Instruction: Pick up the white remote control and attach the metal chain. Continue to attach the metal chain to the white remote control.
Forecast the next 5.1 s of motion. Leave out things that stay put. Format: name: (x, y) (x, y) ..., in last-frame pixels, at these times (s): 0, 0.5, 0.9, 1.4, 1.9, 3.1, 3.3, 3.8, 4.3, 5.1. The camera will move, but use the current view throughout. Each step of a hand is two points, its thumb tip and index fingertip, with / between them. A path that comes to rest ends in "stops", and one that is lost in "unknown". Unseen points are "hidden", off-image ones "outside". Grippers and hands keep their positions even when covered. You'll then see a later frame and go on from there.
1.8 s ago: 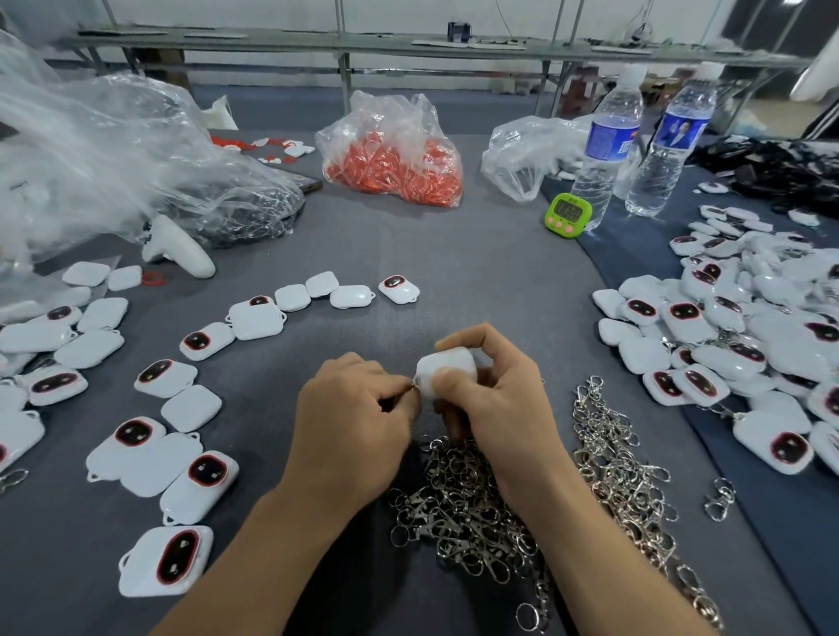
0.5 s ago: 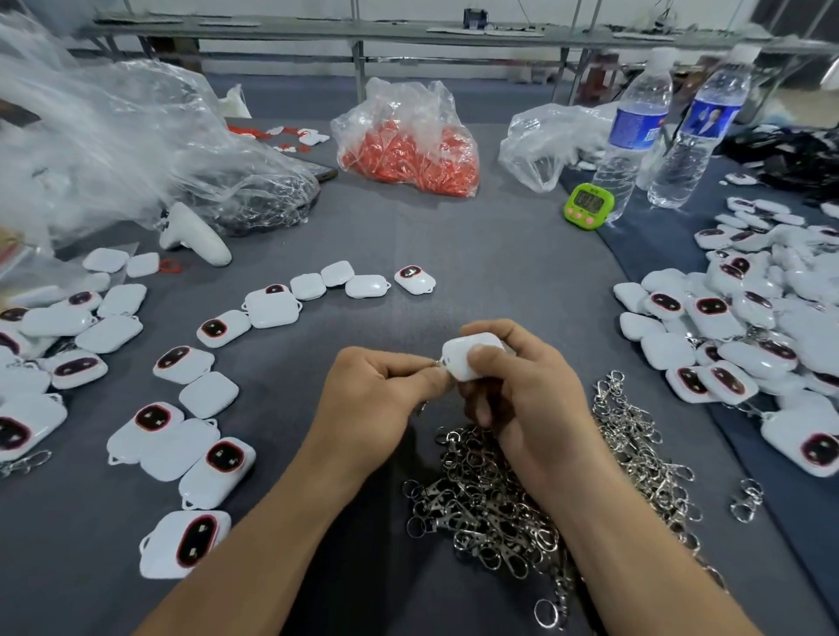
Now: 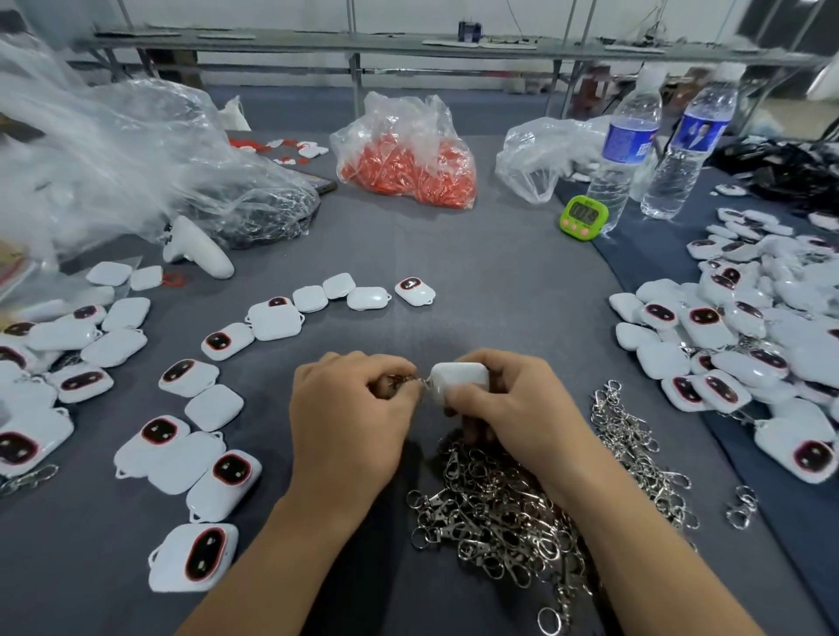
white remote control: (214, 407) (214, 407) (297, 401) (406, 395) (478, 372) (471, 372) (471, 386) (480, 394) (491, 384) (485, 383)
metal chain clasp: hidden hidden hidden hidden hidden (413, 399) (424, 384) (426, 382) (435, 384) (437, 387)
left hand: (419, 385)/(420, 376) (380, 387)/(384, 367) (250, 397)/(241, 377) (395, 379)/(410, 352) (475, 445)/(474, 422) (410, 392)/(411, 376) (411, 381)/(415, 371) (431, 410)/(438, 367) (420, 380)/(420, 364) (433, 392)/(438, 385)
right hand: (451, 397)/(442, 383) (478, 383)/(474, 351) (451, 404)/(437, 399) (422, 412)/(412, 367) (475, 377)/(482, 356) (452, 385)/(472, 368) (431, 417)/(426, 391) (436, 400)/(440, 401) (444, 402)/(455, 400) (438, 396)/(439, 391)

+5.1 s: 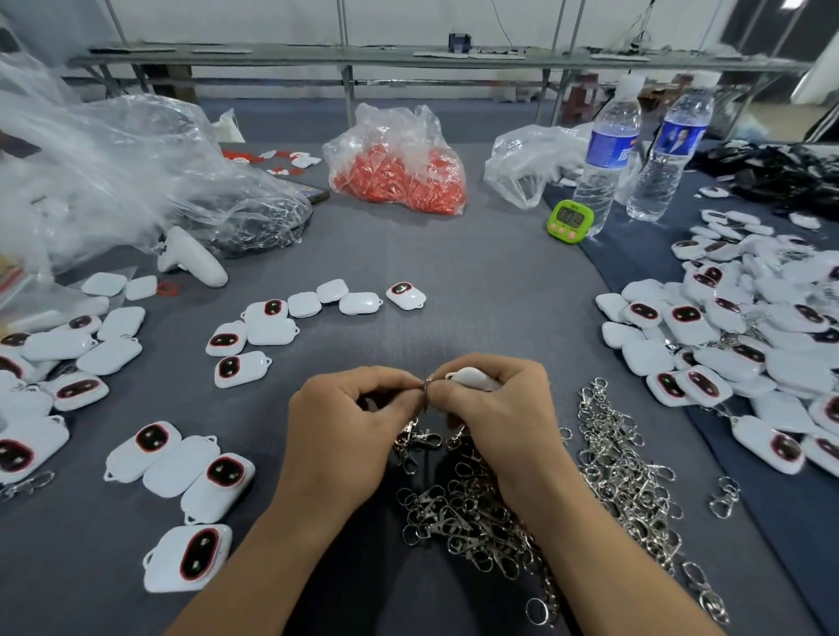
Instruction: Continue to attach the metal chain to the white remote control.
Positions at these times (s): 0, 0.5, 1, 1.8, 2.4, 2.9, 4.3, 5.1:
white remote control: (472, 382) (472, 385) (464, 391) (455, 405) (448, 390) (442, 393) (452, 386) (453, 372)
metal chain clasp: (426, 387) (426, 395) (425, 407) (384, 398) (423, 428) (422, 427) (426, 405) (438, 406)
left hand: (422, 392)/(427, 384) (418, 399)/(427, 394) (415, 419)/(425, 410) (386, 422)/(379, 416) (420, 426)/(428, 419) (418, 427)/(430, 413) (431, 408)/(436, 392) (432, 389)/(441, 380)
right hand: (428, 396)/(428, 391) (428, 398)/(425, 391) (424, 414)/(421, 409) (455, 424)/(405, 405) (437, 381)/(443, 372) (430, 388)/(432, 374) (449, 376)/(452, 365) (451, 361)/(454, 355)

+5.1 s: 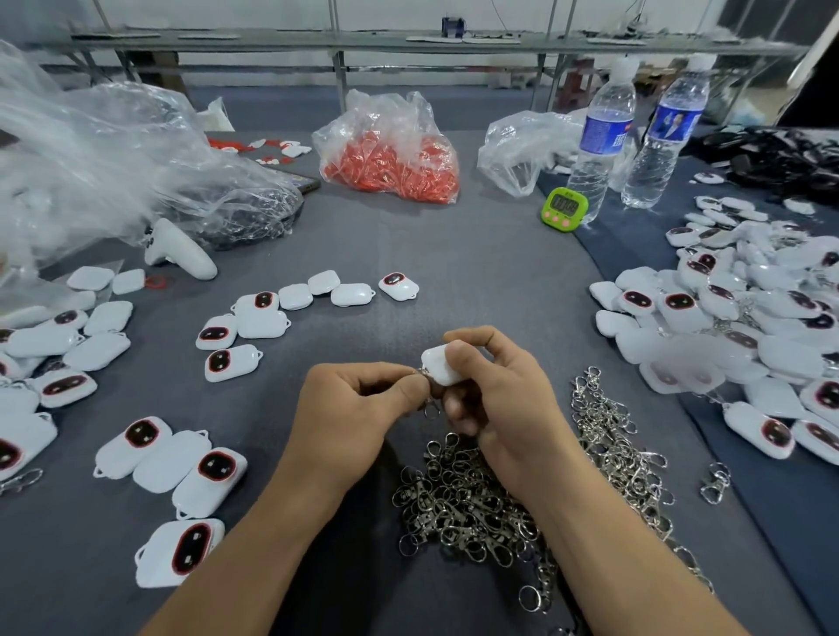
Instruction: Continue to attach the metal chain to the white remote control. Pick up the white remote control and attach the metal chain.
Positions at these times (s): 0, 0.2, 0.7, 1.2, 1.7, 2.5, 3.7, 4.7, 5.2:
metal chain clasp: (430, 397) (422, 406) (438, 392) hidden hidden (401, 362) hidden hidden hidden
white remote control: (232, 362) (232, 362) (232, 362) (232, 362) (232, 362) (232, 362) (321, 373) (471, 391) (476, 384)
metal chain clasp: hidden hidden hidden hidden hidden hidden hidden (424, 391) (411, 376)
left hand: (424, 381)/(433, 371) (427, 389)/(439, 392) (446, 382)/(452, 391) (440, 402)/(435, 425) (428, 401)/(423, 425) (391, 357)/(402, 349) (350, 394)/(340, 344) (410, 386)/(416, 393) (390, 372)/(394, 376)
right hand: (443, 352)/(446, 346) (440, 361)/(445, 347) (451, 345)/(445, 342) (438, 363)/(428, 347) (432, 355)/(430, 338) (442, 378)/(434, 358) (415, 377)/(412, 363) (425, 380)/(424, 385) (427, 386)/(430, 387)

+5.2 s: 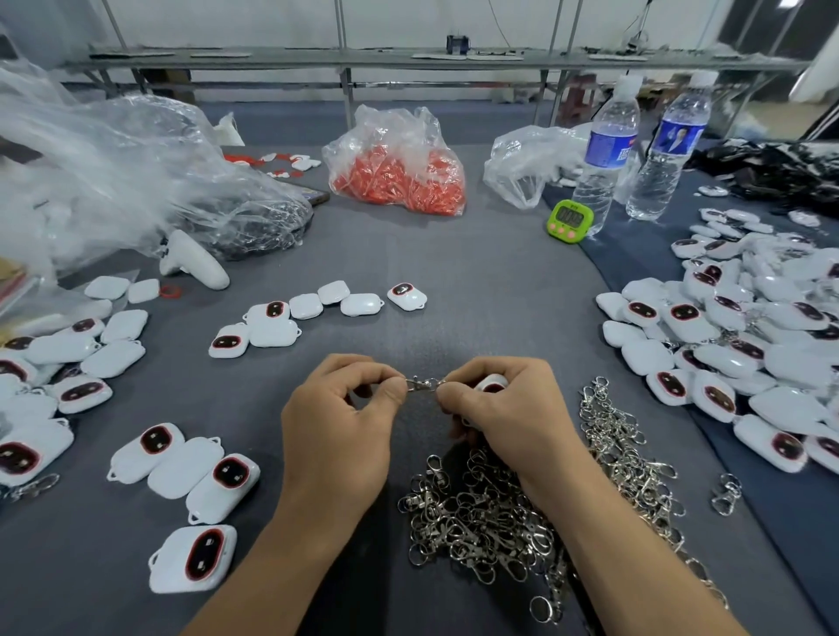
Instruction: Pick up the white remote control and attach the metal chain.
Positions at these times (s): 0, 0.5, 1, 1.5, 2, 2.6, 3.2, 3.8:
white remote control: (486, 392) (481, 394) (476, 397) (478, 395) (478, 395) (480, 380) (455, 384) (451, 393)
metal chain clasp: (421, 384) (431, 401) (424, 404) (428, 404) (426, 401) (392, 389) (422, 411) (421, 416)
left hand: (400, 380)/(404, 384) (427, 408)/(436, 395) (425, 404)/(421, 402) (428, 409)/(433, 403) (423, 417)/(434, 409) (400, 404)/(395, 404) (424, 420)/(428, 416) (425, 423)/(425, 422)
right hand: (437, 394)/(440, 395) (429, 389)/(431, 390) (429, 402)/(420, 404) (433, 392)/(424, 391) (430, 396)/(422, 401) (457, 397)/(446, 368) (436, 386)/(450, 364) (432, 391)/(442, 380)

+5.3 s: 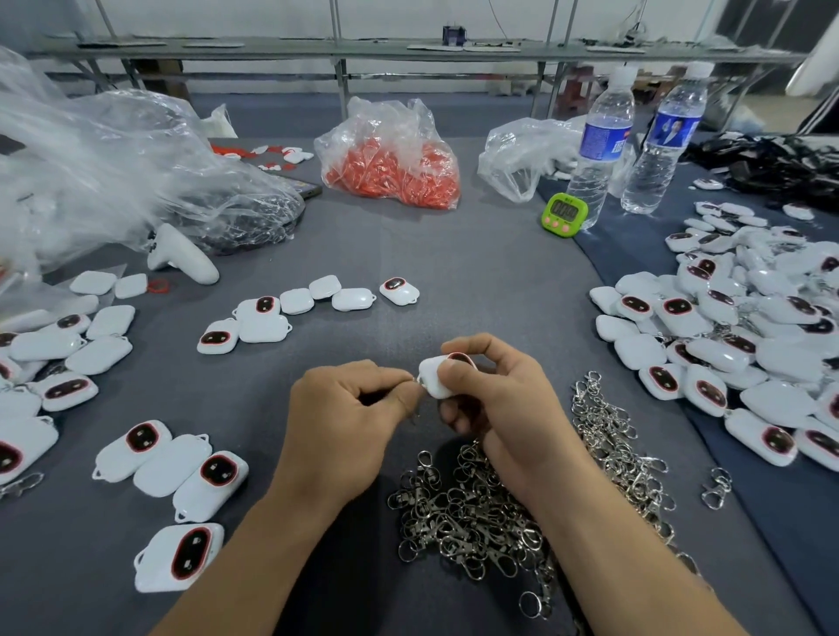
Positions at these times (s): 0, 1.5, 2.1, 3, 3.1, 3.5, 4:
white remote control: (446, 374) (446, 363) (440, 378) (436, 374) (435, 380) (449, 370) (478, 358)
metal chain clasp: (414, 396) (418, 399) (412, 395) (419, 386) (420, 384) (423, 380) (436, 384)
left hand: (419, 384)/(425, 386) (421, 371)/(436, 379) (404, 397)/(397, 425) (420, 409)/(415, 428) (422, 400)/(404, 426) (425, 386)/(431, 398) (434, 394)/(426, 398)
right hand: (436, 375)/(441, 357) (437, 365)/(436, 342) (430, 374)/(431, 364) (424, 371)/(423, 354) (434, 367)/(434, 353) (452, 355)/(450, 350) (483, 344)/(481, 337)

